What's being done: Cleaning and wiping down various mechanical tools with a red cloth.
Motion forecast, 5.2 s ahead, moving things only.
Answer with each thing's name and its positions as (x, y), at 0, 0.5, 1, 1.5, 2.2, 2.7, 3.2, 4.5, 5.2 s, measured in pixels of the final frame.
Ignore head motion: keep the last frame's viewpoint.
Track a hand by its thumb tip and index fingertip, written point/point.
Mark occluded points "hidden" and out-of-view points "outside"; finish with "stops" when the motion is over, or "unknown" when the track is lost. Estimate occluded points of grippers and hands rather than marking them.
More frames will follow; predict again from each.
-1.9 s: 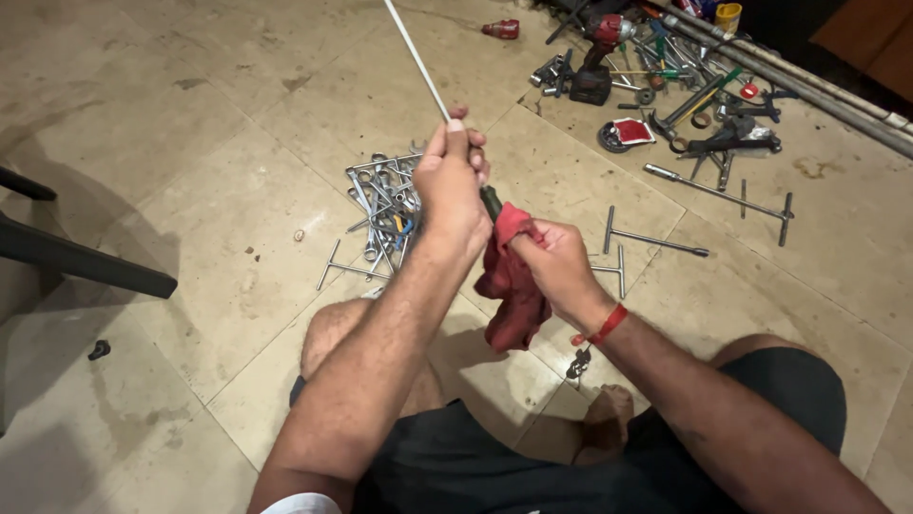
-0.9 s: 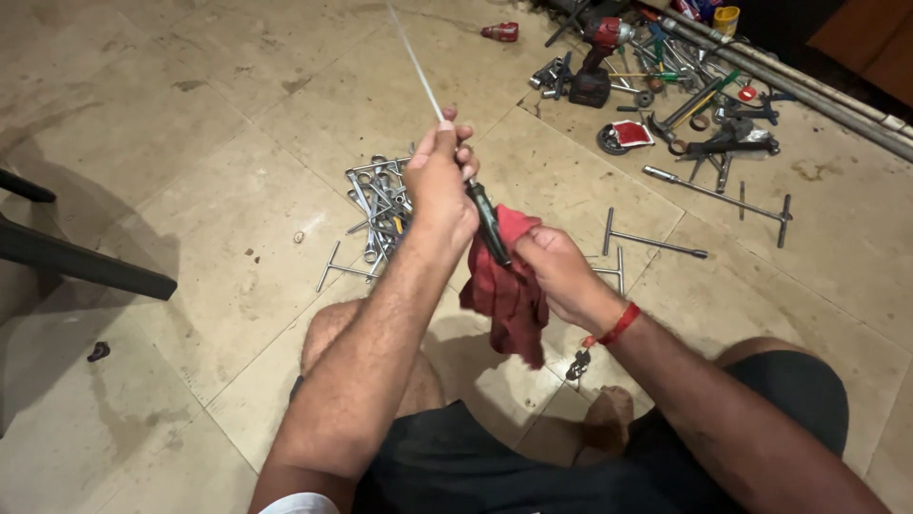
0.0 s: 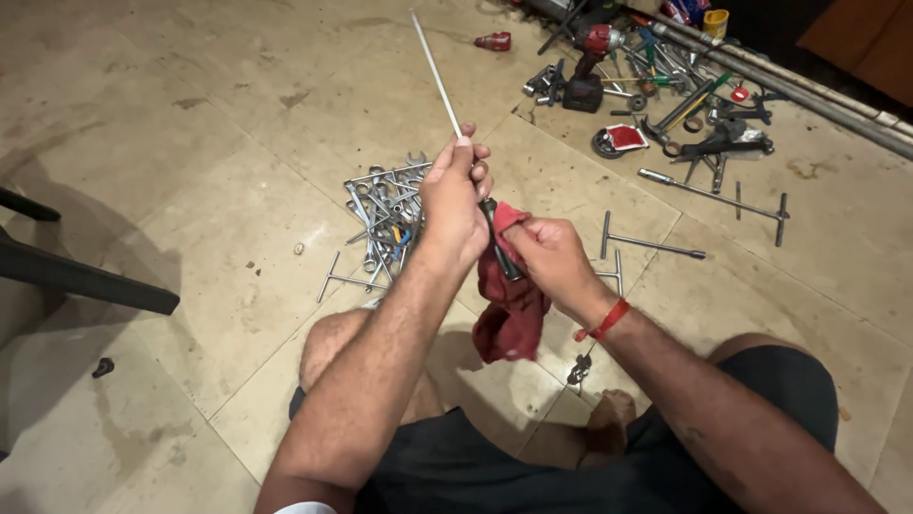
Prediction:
red cloth: (512, 297) (531, 263) (537, 250) (544, 206) (559, 191) (563, 201) (552, 229) (571, 182) (592, 176)
long screwdriver with dark green handle: (462, 143) (528, 146) (568, 136) (552, 126) (576, 164) (572, 163) (548, 174) (561, 191) (584, 186)
left hand: (465, 138)/(476, 127) (520, 173)/(523, 160) (529, 173)/(528, 165) (528, 185)/(513, 157) (537, 204)/(535, 197) (537, 201)/(543, 211) (528, 208)/(543, 226) (545, 218)/(552, 247) (560, 225)/(563, 255)
right hand: (506, 232)/(503, 252) (524, 211)/(516, 202) (554, 173)/(542, 167) (551, 151)/(542, 152) (578, 128)/(567, 131) (581, 123)/(576, 128) (546, 156)/(544, 162) (579, 135)/(570, 142) (614, 118)/(602, 124)

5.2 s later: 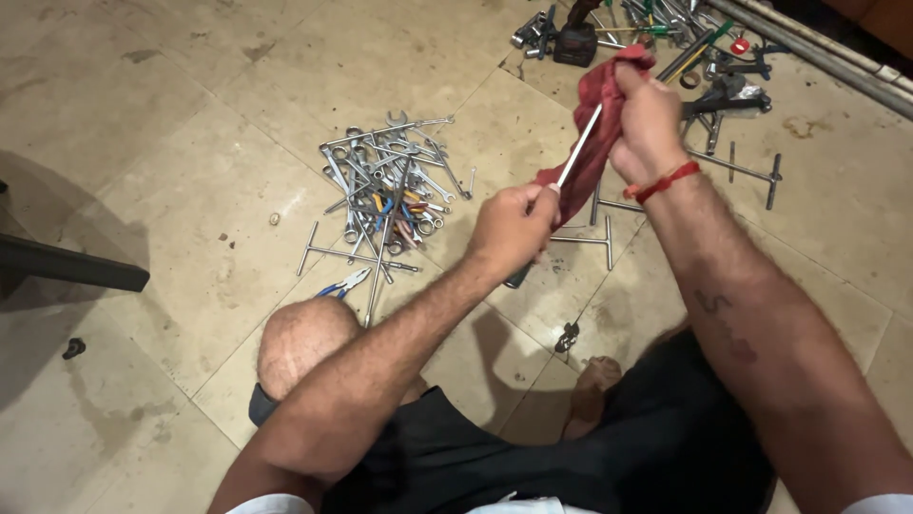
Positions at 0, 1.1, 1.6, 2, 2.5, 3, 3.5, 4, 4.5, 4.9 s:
red cloth: (588, 136) (596, 140) (601, 155) (579, 154) (568, 147) (639, 113) (579, 154) (625, 134) (554, 187) (568, 178)
long screwdriver with dark green handle: (581, 146) (610, 124) (600, 130) (575, 138) (565, 143) (632, 131) (580, 122) (633, 149) (541, 107) (463, 122)
left hand: (554, 188)/(557, 221) (556, 189)/(553, 188) (552, 176)/(560, 189) (575, 180)/(554, 180) (574, 185)/(556, 174) (582, 184)/(584, 201) (553, 204)/(535, 190) (567, 236)/(569, 239) (538, 179)/(526, 172) (473, 151)/(469, 155)
right hand: (614, 70)/(601, 77) (641, 57)/(632, 54) (633, 75)/(622, 71) (596, 89)/(580, 92) (577, 90)/(566, 91) (686, 38)/(670, 34) (595, 86)/(588, 82) (687, 44)/(674, 42) (542, 118)/(535, 121) (592, 99)/(585, 100)

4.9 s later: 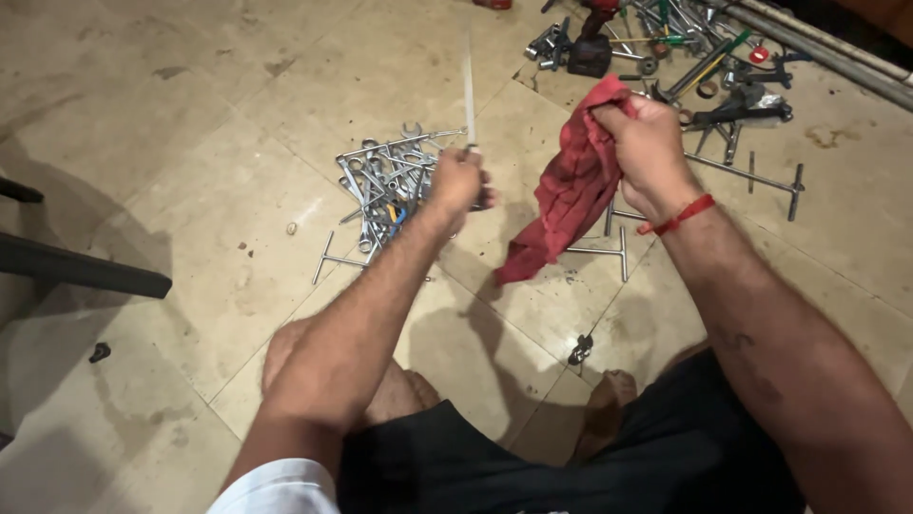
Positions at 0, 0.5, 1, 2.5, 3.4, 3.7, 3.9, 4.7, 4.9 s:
red cloth: (573, 183) (614, 175) (610, 171) (646, 149) (543, 206) (561, 201) (522, 210) (540, 206) (532, 184)
long screwdriver with dark green handle: (471, 128) (410, 201) stops
steel T-handle socket wrench: (582, 250) (582, 250) (582, 250) (589, 152) hidden hidden (692, 132) hidden hidden
left hand: (481, 157)/(478, 162) (414, 226)/(391, 211) (425, 231)/(411, 229) (554, 172)/(556, 161) (522, 60)/(528, 46) (533, 58)/(540, 37) (496, 12)/outside (544, 73)/(527, 60) (529, 70)/(533, 60)
right hand: (596, 106)/(590, 106) (619, 120)/(609, 120) (620, 118)/(609, 123) (655, 85)/(648, 92) (529, 118)/(513, 112) (539, 139)/(523, 126) (509, 154)/(490, 149) (524, 128)/(509, 113) (527, 126)/(511, 118)

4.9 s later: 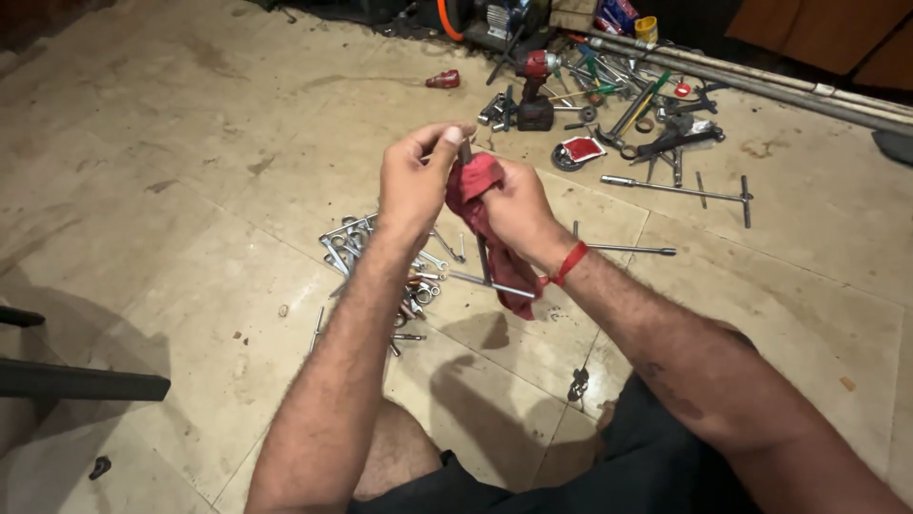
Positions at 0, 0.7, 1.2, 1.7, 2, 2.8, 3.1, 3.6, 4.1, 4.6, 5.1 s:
red cloth: (488, 228) (458, 248) (459, 282) (539, 223) (500, 279) (494, 209) (495, 244) (502, 222) (491, 268) (495, 239) (478, 276)
steel T-handle socket wrench: (475, 214) (428, 208) (403, 211) (384, 195) (380, 176) (394, 174) (390, 157) (366, 155) (358, 154) (395, 153) (410, 147)
left hand: (464, 137)/(467, 128) (447, 137)/(435, 118) (405, 118)/(410, 106) (347, 109)/(360, 103) (281, 106)/(296, 93) (395, 156)/(413, 155) (383, 144)/(402, 143) (365, 137)/(387, 134) (370, 139)/(389, 140) (393, 133)/(419, 114) (410, 134)/(434, 127)
right hand: (473, 181)/(459, 176) (463, 223)/(447, 220) (456, 251)/(440, 256) (551, 141)/(540, 148) (483, 221)/(469, 238) (508, 145)/(490, 166) (477, 178)/(470, 168) (508, 148)/(493, 152) (462, 210)/(452, 206) (495, 175)/(475, 187) (456, 221)/(447, 224)

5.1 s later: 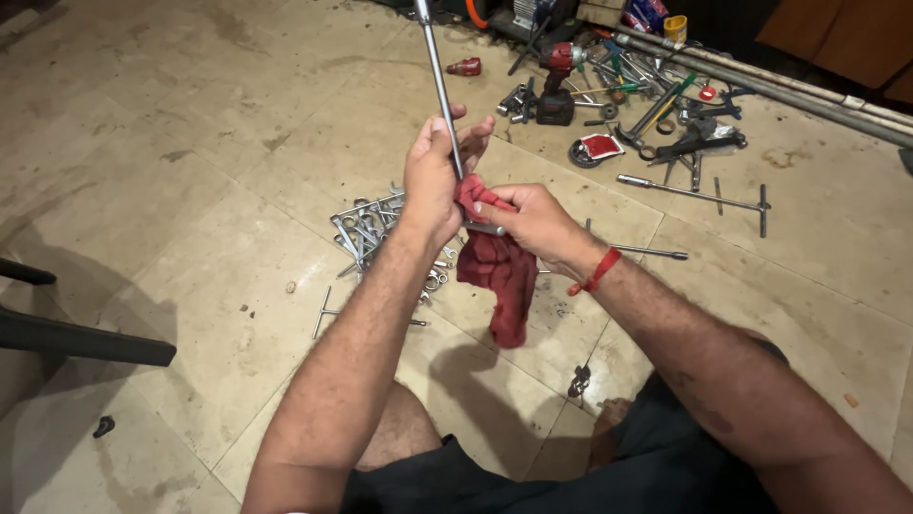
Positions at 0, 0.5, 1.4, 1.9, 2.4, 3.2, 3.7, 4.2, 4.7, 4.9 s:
red cloth: (496, 264) (511, 248) (543, 199) (536, 209) (527, 226) (547, 204) (527, 234) (522, 226) (526, 233) (513, 191)
steel T-handle socket wrench: (448, 121) (508, 103) (584, 80) (563, 87) (553, 97) (603, 74) (619, 75) (580, 103) (512, 132) (491, 120)
left hand: (437, 117)/(461, 111) (468, 150)/(468, 156) (361, 111)/(465, 82) (508, 159)/(521, 139) (520, 177)/(495, 187) (512, 227)/(513, 241) (490, 188)/(531, 193) (484, 159)/(542, 170) (531, 212)/(535, 188) (512, 184)/(514, 161)
right hand: (477, 208)/(468, 210) (493, 178)/(486, 174) (563, 124)/(550, 119) (550, 135)/(541, 122) (551, 142)/(542, 130) (586, 109)/(582, 93) (596, 119)/(593, 94) (574, 135)/(548, 134) (527, 162)/(511, 161) (558, 123)/(548, 121)

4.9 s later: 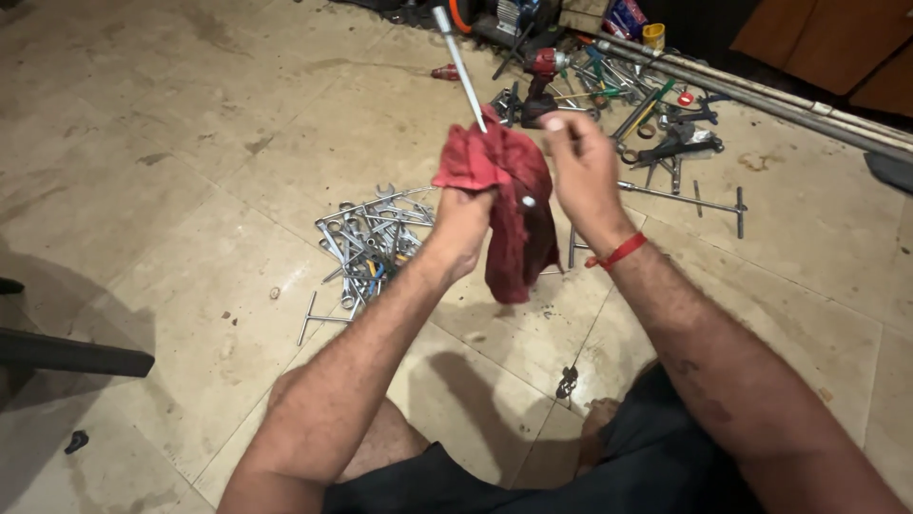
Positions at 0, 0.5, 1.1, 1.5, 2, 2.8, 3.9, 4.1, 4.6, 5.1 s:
red cloth: (502, 193) (460, 153) (388, 147) (348, 141) (371, 144) (371, 152) (385, 165) (374, 153) (373, 155) (379, 160)
steel T-handle socket wrench: (481, 123) (438, 104) (395, 165) (385, 178) (397, 166) (397, 172) (416, 185) (432, 187) (421, 186) (429, 192)
left hand: (502, 186)/(504, 163) (476, 162)/(477, 153) (382, 134)/(379, 115) (329, 108)/(337, 100) (353, 110)/(356, 96) (352, 117)/(357, 105) (347, 118)/(361, 102) (344, 112)/(358, 95) (322, 118)/(352, 98) (333, 126)/(363, 101)
right hand: (547, 126)/(537, 124) (480, 181)/(491, 173) (448, 238)/(460, 235) (448, 232)/(456, 236) (459, 205)/(467, 220) (452, 224)/(449, 217) (478, 226)/(465, 235) (483, 222)/(470, 232) (483, 222)/(471, 229) (477, 235)/(477, 228)

